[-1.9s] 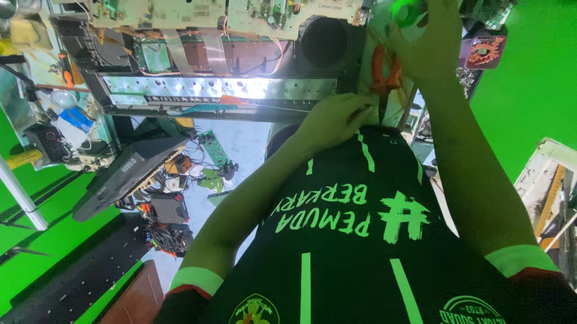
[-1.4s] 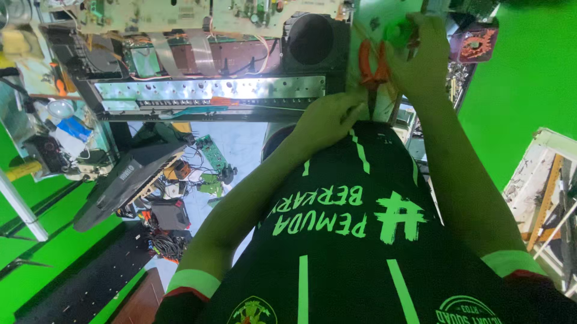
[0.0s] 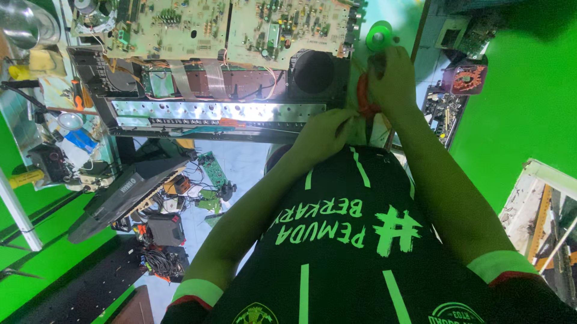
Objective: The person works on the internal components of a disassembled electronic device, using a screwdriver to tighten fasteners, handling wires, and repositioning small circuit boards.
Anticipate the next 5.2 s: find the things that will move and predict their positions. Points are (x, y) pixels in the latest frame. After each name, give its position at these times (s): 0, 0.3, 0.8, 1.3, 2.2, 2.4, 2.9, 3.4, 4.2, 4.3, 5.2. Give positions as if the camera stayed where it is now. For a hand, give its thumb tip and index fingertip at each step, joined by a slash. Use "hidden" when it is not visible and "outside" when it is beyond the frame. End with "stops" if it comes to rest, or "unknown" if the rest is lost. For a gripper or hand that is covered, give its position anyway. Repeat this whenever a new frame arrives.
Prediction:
green solder spool: (379, 37) (379, 37) (379, 40) (375, 66) stops
left hand: (350, 124)/(356, 114) (349, 124)/(355, 113) (347, 124)/(353, 114) (348, 122)/(352, 118) (347, 120)/(353, 116) (347, 117)/(351, 108) (320, 97)/(319, 97) (222, 78)/(225, 81) outside outside outside
right hand: (369, 64)/(377, 53) (371, 67)/(383, 51) (365, 45)/(379, 28) (367, 81)/(381, 58) (361, 71)/(378, 48) (360, 74)/(380, 44) (370, 78)/(377, 77) (310, 58)/(310, 60) outside outside outside

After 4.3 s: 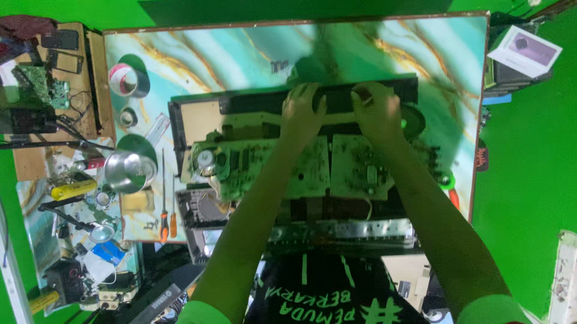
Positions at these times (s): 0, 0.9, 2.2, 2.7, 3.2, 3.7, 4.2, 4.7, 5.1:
thin white cable: (370, 208) (370, 208) (370, 208) (366, 212) (365, 218) (364, 215) (364, 218) (364, 215) (362, 210)
left hand: (325, 97)/(319, 82) (316, 100)/(315, 81) (356, 232)/(359, 215) (348, 224)/(349, 217) (352, 224)/(349, 218) (353, 222)/(349, 218) (357, 227)/(346, 228) (354, 227)/(348, 227) (354, 225)/(349, 223)
right hand: (352, 95)/(357, 88) (347, 76)/(353, 71) (390, 237)/(390, 231) (368, 225)/(369, 219) (357, 217)/(358, 212) (355, 214)/(356, 210) (355, 217)/(354, 211) (351, 219)/(353, 215) (355, 233)/(360, 221)

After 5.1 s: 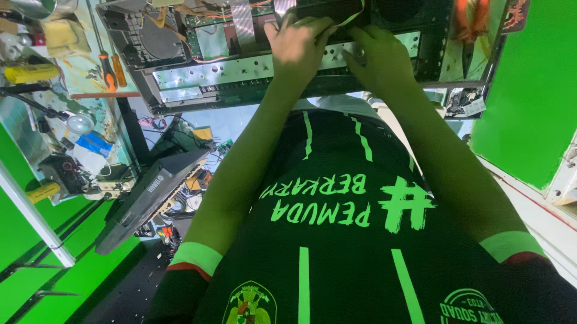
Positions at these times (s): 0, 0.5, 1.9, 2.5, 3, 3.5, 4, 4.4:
orange-handled screwdriver: hidden hidden (399, 115) (455, 73) (441, 35) (436, 23) (429, 13) (408, 16)
thin white cable: (355, 14) (359, 1) stops
left hand: (339, 20)/(331, 10) (326, 63)/(320, 60) (329, 109)/(340, 86) (351, 51)/(346, 32) (344, 37)/(326, 29) stops
right hand: (344, 53)/(352, 35) (357, 69)/(359, 64) (349, 113)/(353, 100) (366, 52)/(366, 42) (358, 27)/(357, 22) (355, 26)/(355, 26) (354, 26)/(352, 27) (351, 26)/(349, 26)

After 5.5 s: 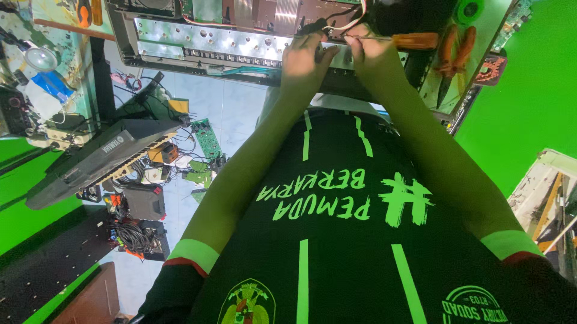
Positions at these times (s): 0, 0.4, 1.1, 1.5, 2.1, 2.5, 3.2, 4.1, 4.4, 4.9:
orange-handled screwdriver: (404, 40) (386, 40) (354, 23) (360, 20) (355, 28) (350, 41) (354, 52) (347, 51) (347, 49) (345, 44)
left hand: (341, 46)/(326, 36) (341, 46)/(326, 36) (350, 47)/(358, 11) (350, 37)/(362, 13) (351, 47)/(358, 18) (355, 47)/(364, 35) (343, 64)/(355, 55) (334, 62)/(342, 48) (331, 56)/(341, 47) (334, 53)/(343, 44)
right hand: (348, 37)/(347, 38) (346, 38)/(346, 36) (339, 43)/(342, 45) (375, 30)/(379, 3) (352, 42)/(361, 16) (359, 50)/(359, 17) (335, 50)/(343, 34) (328, 60)/(337, 48) (334, 66)/(334, 51) (334, 62)/(331, 40)

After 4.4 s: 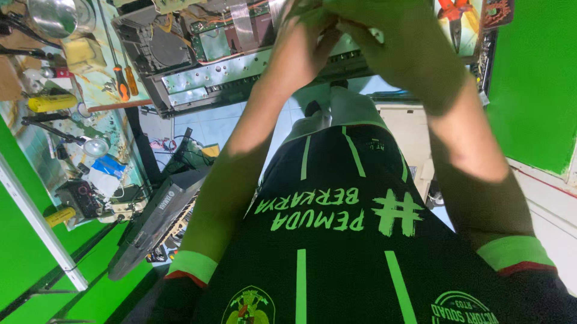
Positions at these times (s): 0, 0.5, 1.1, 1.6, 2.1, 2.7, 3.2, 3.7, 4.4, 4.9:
orange-handled screwdriver: (352, 8) (349, 5) (346, 2) (345, 4) (249, 11) hidden hidden hidden hidden hidden
left hand: (339, 28)/(345, 14) (340, 25)/(346, 12) (338, 20)/(345, 3) (346, 14)/outside (278, 26)/(283, 15) (282, 70)/(276, 59) (309, 44)/(306, 48) outside outside outside
right hand: (347, 24)/(341, 9) (345, 22)/(335, 3) (354, 13)/(350, 2) (354, 5)/outside (354, 41)/(349, 26) (364, 58)/(352, 48) (370, 34)/(373, 28) outside outside outside

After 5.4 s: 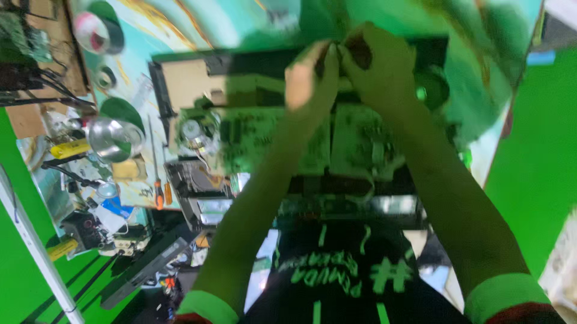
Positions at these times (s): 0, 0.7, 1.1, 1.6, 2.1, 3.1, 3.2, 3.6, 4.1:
left hand: (332, 58)/(333, 43) (376, 229)/(382, 220) (371, 234)/(375, 227) (363, 218)/(365, 212) (377, 199)/(375, 182) (369, 187)/(362, 173) (372, 185)/(364, 172) (382, 184)/(372, 171) (378, 179)/(367, 167)
right hand: (341, 54)/(351, 45) (388, 231)/(388, 223) (380, 235)/(377, 227) (374, 218)/(375, 213) (375, 176)/(379, 171) (365, 168)/(368, 160) (365, 170)/(373, 161) (368, 175)/(369, 166) (368, 170)/(368, 166)

